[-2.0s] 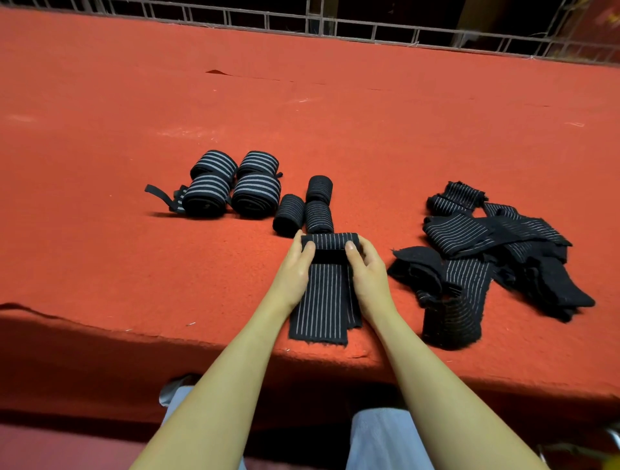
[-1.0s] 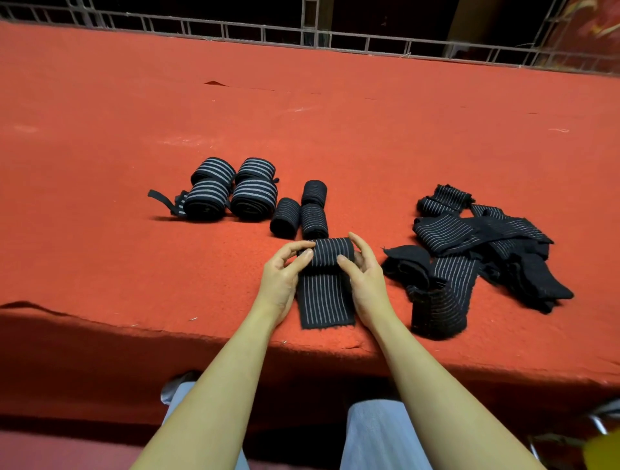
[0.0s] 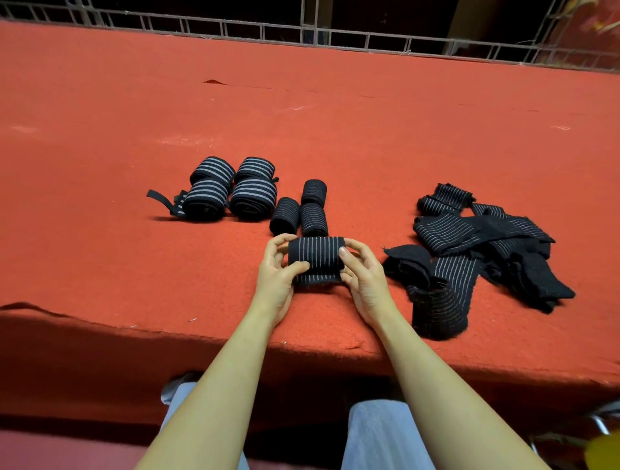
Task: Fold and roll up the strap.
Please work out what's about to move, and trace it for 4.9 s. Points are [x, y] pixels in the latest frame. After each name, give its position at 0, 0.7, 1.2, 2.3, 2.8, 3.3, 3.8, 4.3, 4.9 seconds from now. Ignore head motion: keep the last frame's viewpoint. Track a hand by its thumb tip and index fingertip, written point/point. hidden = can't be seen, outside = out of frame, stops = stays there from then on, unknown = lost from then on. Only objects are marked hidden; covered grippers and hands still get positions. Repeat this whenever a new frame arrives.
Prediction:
black pinstriped elastic strap: [316, 258] [291, 238] [242, 224] [239, 228] stops
black pinstriped elastic strap: [409, 266] [409, 266] [409, 266] [409, 266] [402, 263] [395, 254] [370, 229] [357, 244] [343, 246]
left hand: [311, 266]/[298, 237] [276, 239]/[274, 233] [236, 210]/[233, 214] [281, 224]/[286, 217] [373, 261]/[386, 242] [382, 247]/[396, 236] [358, 206]/[352, 208] [352, 211]/[349, 227] [327, 219]/[307, 209]
right hand: [338, 250]/[340, 242] [300, 246]/[302, 232] [245, 228]/[251, 214] [316, 235]/[306, 225] [411, 263]/[422, 248] [405, 240]/[395, 238] [388, 224]/[388, 212] [356, 223]/[365, 224] [378, 227]/[372, 219]

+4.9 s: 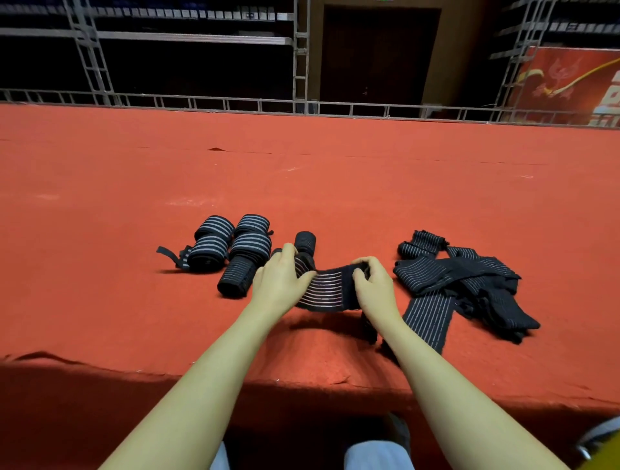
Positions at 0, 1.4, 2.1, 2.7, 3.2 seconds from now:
black pinstriped elastic strap: [327, 289] [279, 294] [286, 305] [316, 275] [332, 263]
black pinstriped elastic strap: [426, 321] [426, 321] [428, 318] [375, 262] [375, 242]
left hand: [312, 266]/[295, 258] [340, 296]/[333, 272] [332, 297]/[348, 288] [323, 239]/[316, 238] [338, 213]/[341, 213]
right hand: [357, 271]/[351, 264] [336, 282]/[346, 270] [388, 336]/[387, 332] [375, 237]/[374, 239] [396, 189]/[393, 192]

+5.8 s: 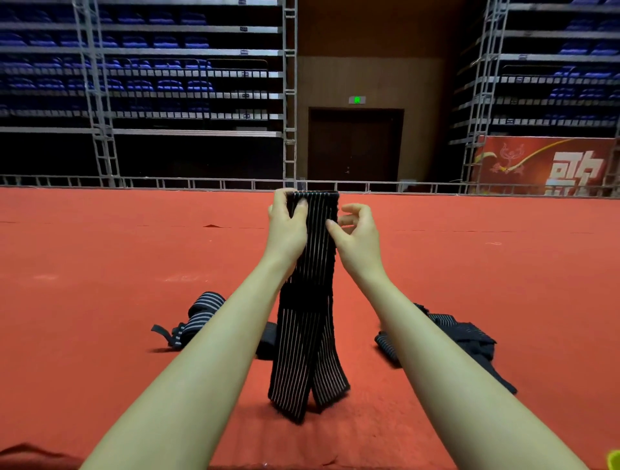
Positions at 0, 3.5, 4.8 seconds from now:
black pinstriped elastic strap: [304, 300] [331, 416] [329, 402]
black pinstriped elastic strap: [322, 320] [335, 416] [332, 402]
left hand: [303, 197]/[302, 188] [308, 358]/[314, 349] [311, 373]/[313, 352]
right hand: [329, 220]/[336, 209] [340, 369]/[340, 357] [333, 360]/[332, 349]

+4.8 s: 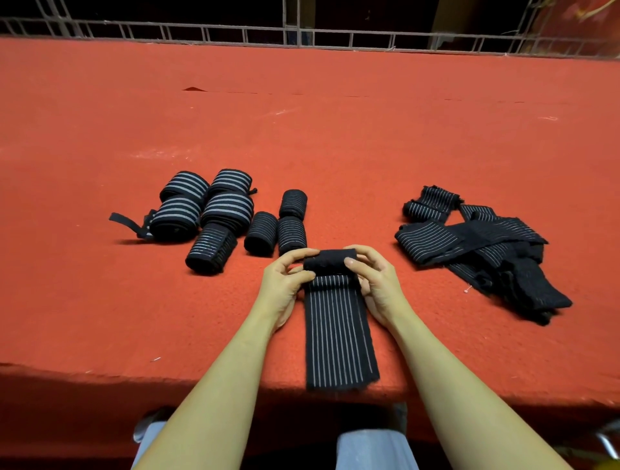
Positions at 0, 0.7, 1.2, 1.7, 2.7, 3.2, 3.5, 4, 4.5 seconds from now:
black pinstriped elastic strap: [336, 310] [336, 296] [335, 293] [335, 294] [327, 280] [322, 278] [315, 267] [244, 254] [240, 262]
black pinstriped elastic strap: [339, 310] [338, 296] [337, 293] [337, 294] [327, 280] [322, 278] [315, 267] [244, 254] [240, 262]
left hand: [314, 276]/[318, 253] [318, 270]/[307, 239] [320, 268]/[316, 240] [327, 273]/[324, 254] [316, 287]/[319, 252] [316, 281]/[308, 257] [296, 269]/[281, 262] [229, 251]/[229, 245] [219, 256]/[223, 244]
right hand: [343, 263]/[343, 250] [342, 257]/[342, 248] [343, 266]/[338, 247] [342, 269]/[344, 257] [339, 285]/[337, 256] [340, 277]/[335, 263] [313, 290]/[322, 258] [248, 263]/[255, 247] [252, 263]/[251, 252]

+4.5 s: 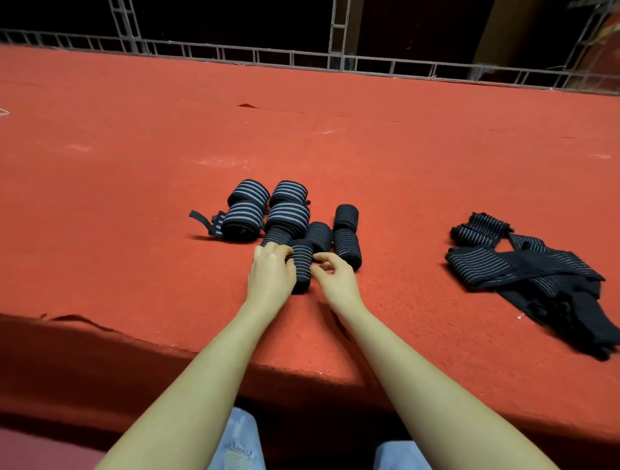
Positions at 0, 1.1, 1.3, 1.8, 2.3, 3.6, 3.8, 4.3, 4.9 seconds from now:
black pinstriped elastic strap: [509, 266] [512, 264] [518, 268] [485, 291] [464, 301] [394, 275] [368, 281] [395, 304] [348, 313]
black pinstriped elastic strap: hidden hidden hidden [562, 278] [562, 278] [562, 278] [562, 278] [509, 297] [508, 295]
black pinstriped elastic strap: [586, 324] [586, 324] [586, 324] [586, 324] [586, 324] [592, 323] [568, 324] [541, 351] [541, 351]
left hand: [286, 257]/[288, 248] [443, 279]/[456, 255] [438, 274]/[448, 268] [393, 280]/[396, 291] [391, 301]/[403, 276] [373, 264]/[365, 255] [356, 271]/[366, 239] [379, 286]/[369, 284] [427, 297]/[418, 272]
right hand: [313, 267]/[312, 257] [470, 269]/[464, 266] [467, 269]/[457, 267] [433, 287]/[431, 285] [410, 301]/[412, 301] [407, 280]/[397, 278] [372, 273]/[367, 267] [429, 290]/[424, 272] [436, 303]/[442, 287]

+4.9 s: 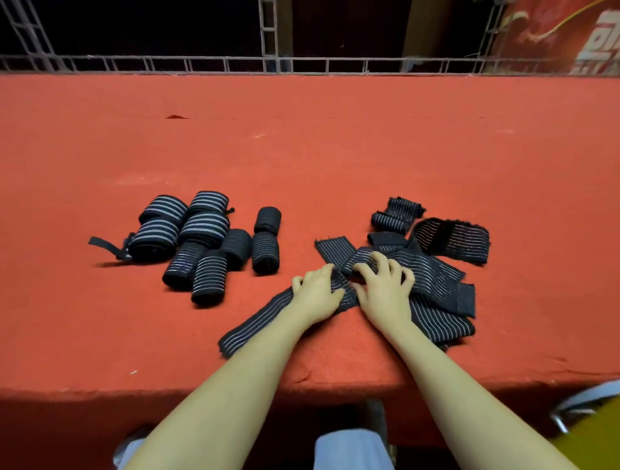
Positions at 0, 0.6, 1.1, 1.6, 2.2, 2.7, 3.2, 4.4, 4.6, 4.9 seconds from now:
black pinstriped elastic strap: [271, 316] [269, 324] [291, 317] [281, 326] [274, 340] [251, 318] [255, 323] [282, 315] [281, 317] [314, 309]
black pinstriped elastic strap: [417, 271] [402, 273] [377, 275] [322, 270] [316, 283] [343, 280] [347, 275] [339, 285] [338, 287] [328, 294]
left hand: [342, 286]/[334, 263] [321, 274]/[327, 271] [299, 271]/[306, 271] [290, 260]/[293, 260] [281, 293]/[273, 290] [327, 269]/[324, 264] [330, 265]/[325, 263] [346, 258]/[338, 255] [345, 257]/[337, 248] [339, 251]/[335, 249]
right hand: [355, 290]/[359, 273] [367, 278]/[357, 261] [369, 278]/[356, 267] [327, 267]/[313, 247] [338, 282]/[346, 258] [341, 289]/[361, 270] [374, 270]/[371, 267] unknown

